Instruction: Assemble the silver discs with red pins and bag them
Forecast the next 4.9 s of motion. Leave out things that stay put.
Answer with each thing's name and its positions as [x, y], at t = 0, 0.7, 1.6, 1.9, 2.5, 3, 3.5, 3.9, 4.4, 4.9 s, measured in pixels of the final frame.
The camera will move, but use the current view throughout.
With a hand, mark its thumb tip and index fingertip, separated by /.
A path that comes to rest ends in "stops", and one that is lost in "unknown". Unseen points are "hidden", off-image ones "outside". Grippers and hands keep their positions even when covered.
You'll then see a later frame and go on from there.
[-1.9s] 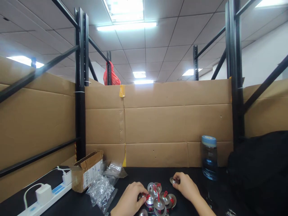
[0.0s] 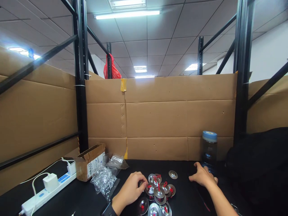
silver disc: hidden hidden [153, 180] [154, 183] [151, 178] [161, 168] [173, 174] [174, 174] [174, 175] hidden
red pin: hidden hidden hidden [154, 179] [156, 178] [142, 173] [133, 179] [134, 177] [137, 178] hidden
left hand: [146, 183]/[148, 186] [145, 187]/[147, 186] [149, 175]/[150, 180] [151, 177]/[153, 182] [151, 180]/[152, 180] [139, 176]/[141, 176] [133, 182]/[137, 182] [131, 183]/[133, 173] [134, 181]/[138, 176] [144, 184]/[146, 185]
right hand: [193, 178]/[195, 167] [193, 178]/[196, 169] [154, 186]/[152, 180] [154, 191]/[153, 183] [152, 185]/[156, 171] [161, 174]/[162, 167] [174, 178]/[173, 174] [174, 178]/[171, 174] [176, 175]/[171, 174] [173, 175]/[168, 170]

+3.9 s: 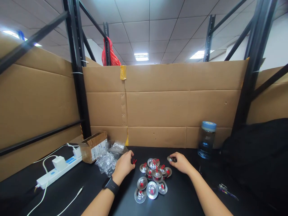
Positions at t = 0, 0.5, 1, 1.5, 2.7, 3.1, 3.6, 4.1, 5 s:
silver disc: [144, 168] [144, 168] [144, 168] [144, 168] [150, 162] [151, 162] [151, 165] [154, 161] [171, 160]
red pin: [145, 166] [145, 166] hidden hidden [154, 162] [152, 163] [154, 167] [145, 161] [138, 162]
left hand: [132, 166]/[134, 157] [135, 164]/[139, 160] [144, 166]/[145, 168] [142, 166]/[145, 165] [148, 163]/[149, 160] [149, 164]/[150, 165] [149, 166]/[150, 169] [143, 161]/[142, 165] [142, 165]/[143, 164]
right hand: [172, 162]/[169, 159] [174, 161]/[169, 159] [171, 160]/[166, 156] [164, 162]/[160, 158] [151, 165]/[153, 154] [150, 169]/[151, 157] [150, 172]/[149, 163] [156, 167]/[152, 157] [173, 164]/[169, 161]

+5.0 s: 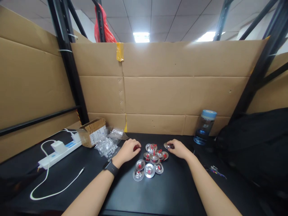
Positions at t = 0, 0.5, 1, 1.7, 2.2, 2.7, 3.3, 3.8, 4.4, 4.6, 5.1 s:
silver disc: hidden hidden [154, 148] [149, 147] [150, 147] [149, 148] [153, 148] [168, 140] [168, 145] stops
red pin: hidden hidden [153, 145] [152, 149] [151, 151] [151, 150] [151, 150] [134, 143] [136, 146] hidden hidden
left hand: [140, 149]/[141, 149] [153, 160]/[159, 159] [150, 151]/[155, 147] [145, 149]/[144, 146] [147, 151]/[148, 151] [147, 150]/[146, 155] [149, 152]/[148, 157] [133, 143]/[135, 144] [136, 147]/[137, 147] stops
right hand: [170, 149]/[166, 146] [168, 148]/[163, 144] [157, 150]/[153, 145] [149, 155]/[148, 146] [149, 158]/[147, 146] [149, 157]/[146, 147] [150, 156]/[146, 146] [166, 145]/[164, 137] [169, 149]/[167, 144] [170, 147]/[168, 144] [164, 148]/[161, 146]

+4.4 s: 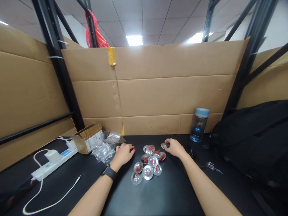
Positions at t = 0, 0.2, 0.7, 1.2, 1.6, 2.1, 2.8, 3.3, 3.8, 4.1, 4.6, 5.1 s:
silver disc: [152, 148] [152, 148] [152, 148] [154, 145] [146, 150] [147, 152] [147, 150] [156, 145] [166, 143] [162, 143] [164, 145] hidden
red pin: hidden hidden hidden [156, 144] [148, 149] [150, 152] [148, 151] [139, 150] [133, 149] [134, 148] [134, 150] hidden
left hand: [133, 149]/[135, 149] [133, 150]/[135, 149] [133, 150]/[135, 149] [141, 150]/[143, 150] [146, 151]/[146, 152] [146, 152]/[145, 155] [146, 147]/[146, 150] [142, 148]/[142, 150] [135, 150]/[135, 151] [133, 149]/[133, 151] [135, 153]/[136, 149] [133, 153]/[137, 150]
right hand: [167, 148]/[165, 144] [168, 146]/[165, 143] [161, 148]/[158, 146] [158, 145]/[157, 146] [149, 151]/[148, 151] [149, 160]/[144, 149] [145, 158]/[143, 145] [153, 149]/[153, 143] [163, 145]/[164, 141] [160, 145]/[160, 141] [162, 148]/[161, 145] [154, 151]/[150, 149]

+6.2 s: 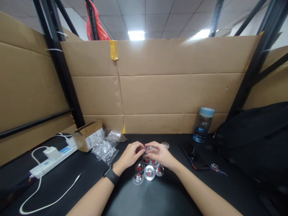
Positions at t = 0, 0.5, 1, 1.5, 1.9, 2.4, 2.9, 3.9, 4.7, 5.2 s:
silver disc: [148, 149] [148, 149] [156, 144] [166, 142] [165, 145] stops
silver disc: [148, 148] [148, 148] [148, 148] [148, 148] [148, 148] [148, 148] [148, 148] [148, 145] [146, 142] [150, 144]
red pin: [146, 148] [150, 150] [144, 151] [137, 151] hidden hidden hidden hidden hidden hidden
red pin: hidden hidden [149, 149] [149, 149] hidden hidden hidden [147, 146] [145, 140] [147, 143]
left hand: [145, 149]/[145, 150] [145, 148]/[145, 153] [143, 146]/[141, 153] [136, 150]/[135, 150] [148, 155]/[151, 152] [151, 155]/[154, 149] [151, 155]/[151, 150] [150, 155]/[151, 150] [146, 149]/[149, 143] [149, 152]/[152, 144]
right hand: [147, 155]/[145, 146] [146, 157]/[144, 146] [154, 151]/[153, 141] [165, 146]/[164, 140] [165, 148]/[164, 142] [164, 147]/[162, 141] [164, 147]/[162, 140] [164, 146]/[162, 139] [163, 146]/[161, 139] [153, 151]/[150, 138]

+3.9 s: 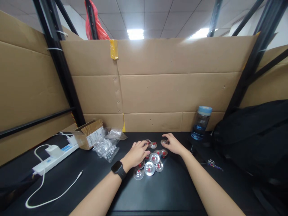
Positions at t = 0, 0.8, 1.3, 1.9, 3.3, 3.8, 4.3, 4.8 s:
silver disc: [148, 143] [146, 139] [150, 141] [150, 144] [150, 146] [164, 137] [165, 142] hidden
red pin: [147, 143] [145, 137] [147, 140] [149, 144] [151, 147] [135, 145] hidden hidden
left hand: [149, 152]/[151, 147] [146, 146]/[149, 141] [149, 149]/[151, 141] [148, 147]/[150, 145] [146, 148]/[148, 144] [135, 145]/[136, 145] [138, 147]/[140, 148] [146, 150]/[148, 149]
right hand: [163, 144]/[162, 137] [162, 144]/[160, 137] [152, 148]/[150, 136] [148, 151]/[148, 140] [146, 154]/[146, 144] [160, 141]/[161, 136] [163, 146]/[163, 141] [155, 147]/[153, 146]

